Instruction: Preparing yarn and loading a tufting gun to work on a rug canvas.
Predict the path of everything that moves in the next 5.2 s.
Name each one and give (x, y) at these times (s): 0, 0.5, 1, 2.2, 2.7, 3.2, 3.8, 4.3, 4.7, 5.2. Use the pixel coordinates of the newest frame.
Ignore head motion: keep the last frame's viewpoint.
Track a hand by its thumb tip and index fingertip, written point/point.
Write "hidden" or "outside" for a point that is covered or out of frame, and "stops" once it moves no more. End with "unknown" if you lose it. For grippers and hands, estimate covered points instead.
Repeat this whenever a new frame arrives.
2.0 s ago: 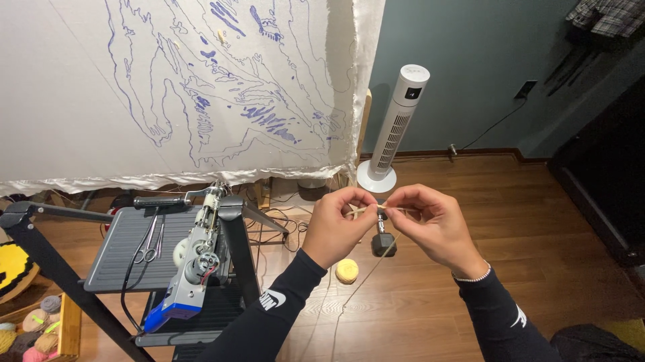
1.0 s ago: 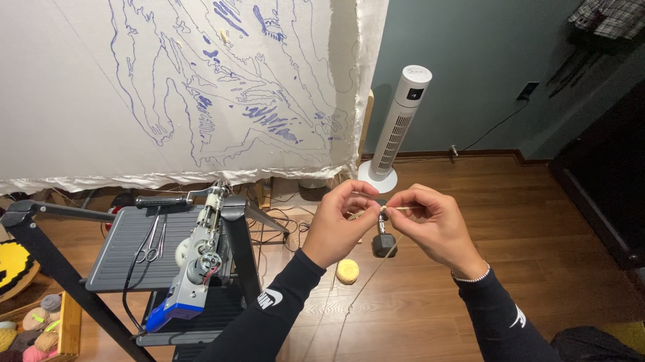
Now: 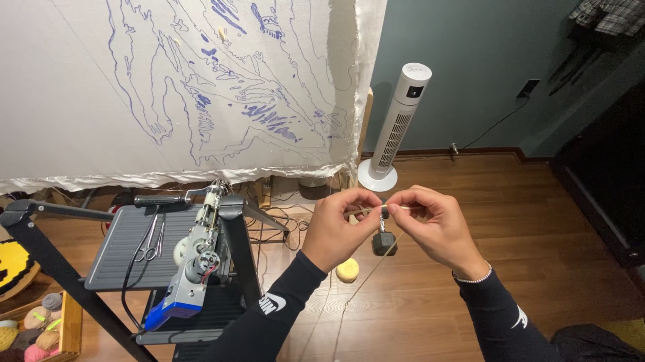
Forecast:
pale yellow yarn strand: (384, 206) (383, 207) (383, 210) (375, 210) (373, 209) (371, 218) (376, 213) stops
left hand: (382, 212)/(379, 204) (377, 210)/(378, 208) (378, 213)/(378, 211) (366, 205)/(369, 207) (369, 210)/(372, 212) (367, 208)/(368, 212) (372, 215)/(378, 205) (374, 222)/(370, 218) (375, 221)/(376, 212) (371, 218)/(369, 214)
right hand: (391, 210)/(387, 206) (390, 212)/(387, 207) (388, 214)/(385, 209) (379, 218)/(381, 214) (377, 215)/(373, 213) (375, 218)/(372, 225) (381, 216)/(374, 217) (382, 218)/(378, 221) stops

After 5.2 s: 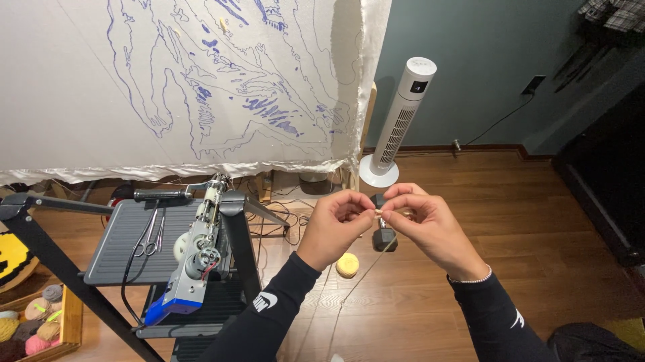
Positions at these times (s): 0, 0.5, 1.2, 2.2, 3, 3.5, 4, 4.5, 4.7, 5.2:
pale yellow yarn strand: (379, 212) (379, 214) (378, 217) (376, 216) (370, 214) (370, 212) (366, 211) (368, 209) (376, 208) (419, 197)
left hand: (373, 214)/(372, 210) (374, 217)/(382, 203) (375, 220)/(368, 215) (373, 221)/(377, 213) (368, 217)/(363, 215) (368, 215)/(369, 208) (363, 215)/(364, 204) (352, 213)/(357, 199) (351, 210)/(356, 199) (316, 206)/(320, 196)
right hand: (386, 215)/(381, 218) (385, 222)/(381, 217) (383, 220)/(382, 224) (381, 216)/(377, 219) (377, 220)/(375, 223) (380, 218)/(383, 218) (372, 217)/(368, 223) (388, 205)/(376, 208) (402, 207)/(381, 209) (533, 183)/(537, 194)

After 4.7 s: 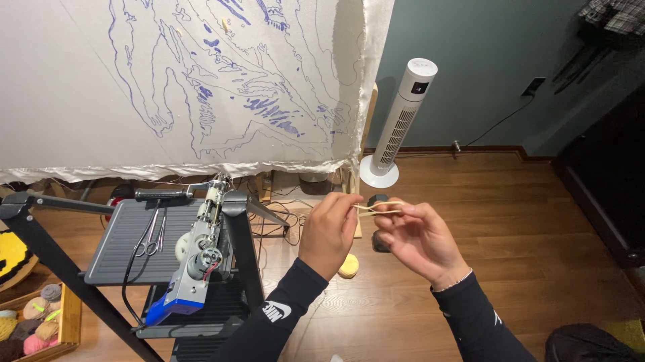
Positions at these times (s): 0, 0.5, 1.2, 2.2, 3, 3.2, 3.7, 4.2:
pale yellow yarn strand: (378, 208) (420, 198) (458, 260) (369, 198) (372, 199) (370, 199) (366, 205) (384, 202)
left hand: (354, 210)/(358, 199) (318, 206)/(322, 195) (320, 186)/(323, 180) (363, 203)/(363, 193) (366, 203)/(367, 203) (360, 197)/(362, 199) (354, 199)/(361, 203) (347, 205)/(344, 206)
right hand: (405, 208)/(384, 209) (535, 184)/(538, 195) (500, 243)/(508, 243) (381, 201)/(377, 201) (382, 201)/(378, 201) (383, 204)/(378, 202) (382, 209)/(378, 203) (425, 203)/(418, 202)

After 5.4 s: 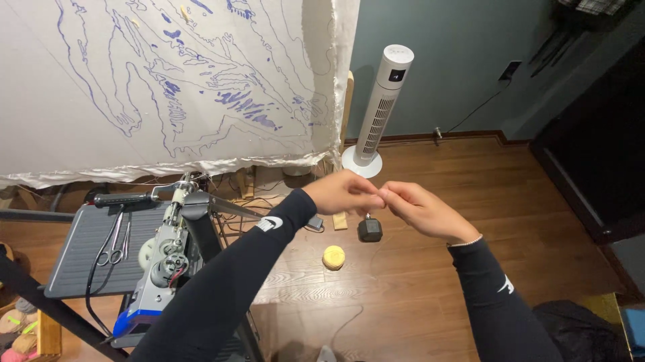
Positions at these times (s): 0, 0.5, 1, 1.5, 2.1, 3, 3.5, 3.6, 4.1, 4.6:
pale yellow yarn strand: (381, 194) (400, 185) (386, 213) (321, 204) (298, 185) (252, 110) (210, 85) (208, 88) (160, 97) (147, 99)
left hand: (379, 203)/(381, 204) (390, 189)/(393, 164) (322, 141)/(323, 111) (298, 173)/(304, 169) (287, 169)/(298, 170) (243, 124)/(257, 113) (200, 99)/(213, 105) (187, 97)/(198, 104) (148, 95)/(161, 102) (136, 100)/(151, 105)
right hand: (384, 193)/(387, 211) (413, 182)/(415, 204) (431, 203)/(424, 224) (342, 248)/(339, 272) (303, 212)/(300, 235) (259, 101)/(260, 122) (215, 68)/(217, 90) (219, 78)/(219, 99) (181, 247)/(186, 250) (154, 263)/(165, 261)

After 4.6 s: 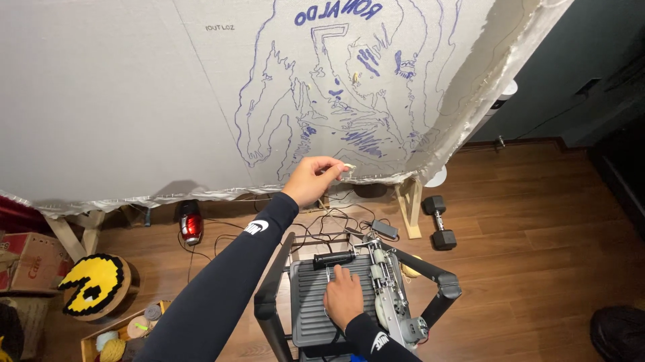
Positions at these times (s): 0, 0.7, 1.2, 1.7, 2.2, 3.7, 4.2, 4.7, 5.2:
pale yellow yarn strand: (348, 167) (327, 167) (322, 171) (323, 170) (328, 173) (319, 155) (330, 158) (357, 170) (411, 193)
silver scissors: (329, 284) (309, 291) (325, 279) (356, 203) (363, 201) (311, 295) (309, 300) (313, 311) (313, 311)
left hand: (342, 170)/(347, 171) (321, 164)/(330, 160) (317, 162)/(329, 158) (323, 170)/(337, 157) (325, 175)/(342, 162) (320, 155)/(321, 128) (327, 154)/(316, 125) (361, 161)/(357, 128) (369, 221)/(370, 190)
right hand: (325, 297)/(333, 295) (313, 304)/(325, 294) (321, 273)/(322, 278) (360, 213)/(345, 215) (379, 223)/(372, 235) (321, 311)/(326, 306) (320, 324)/(321, 317) (356, 213)/(376, 202) (419, 199)/(414, 202)

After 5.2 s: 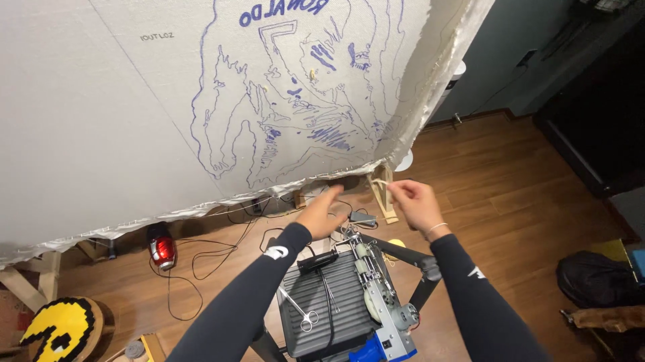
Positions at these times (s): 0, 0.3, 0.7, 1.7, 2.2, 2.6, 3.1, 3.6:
pale yellow yarn strand: (381, 183) (429, 216) (435, 271) (421, 262) (399, 189) (443, 165) (442, 139) (368, 111)
blue and silver tufting gun: (376, 293) (374, 297) (375, 304) (420, 295) (427, 204) (371, 182) (375, 133) (308, 120)
left hand: (344, 216)/(341, 186) (328, 263)/(320, 249) (327, 267)/(319, 256) (353, 220)/(343, 216) (326, 167)/(319, 176) (315, 157)/(320, 160) (352, 159)/(345, 174) (308, 154)/(302, 172)
right hand: (389, 188)/(384, 192) (439, 221)/(436, 217) (448, 272)/(451, 277) (434, 295)/(438, 305) (402, 211)/(418, 219) (451, 178)/(440, 171) (450, 138)/(444, 139) (386, 108)/(377, 112)

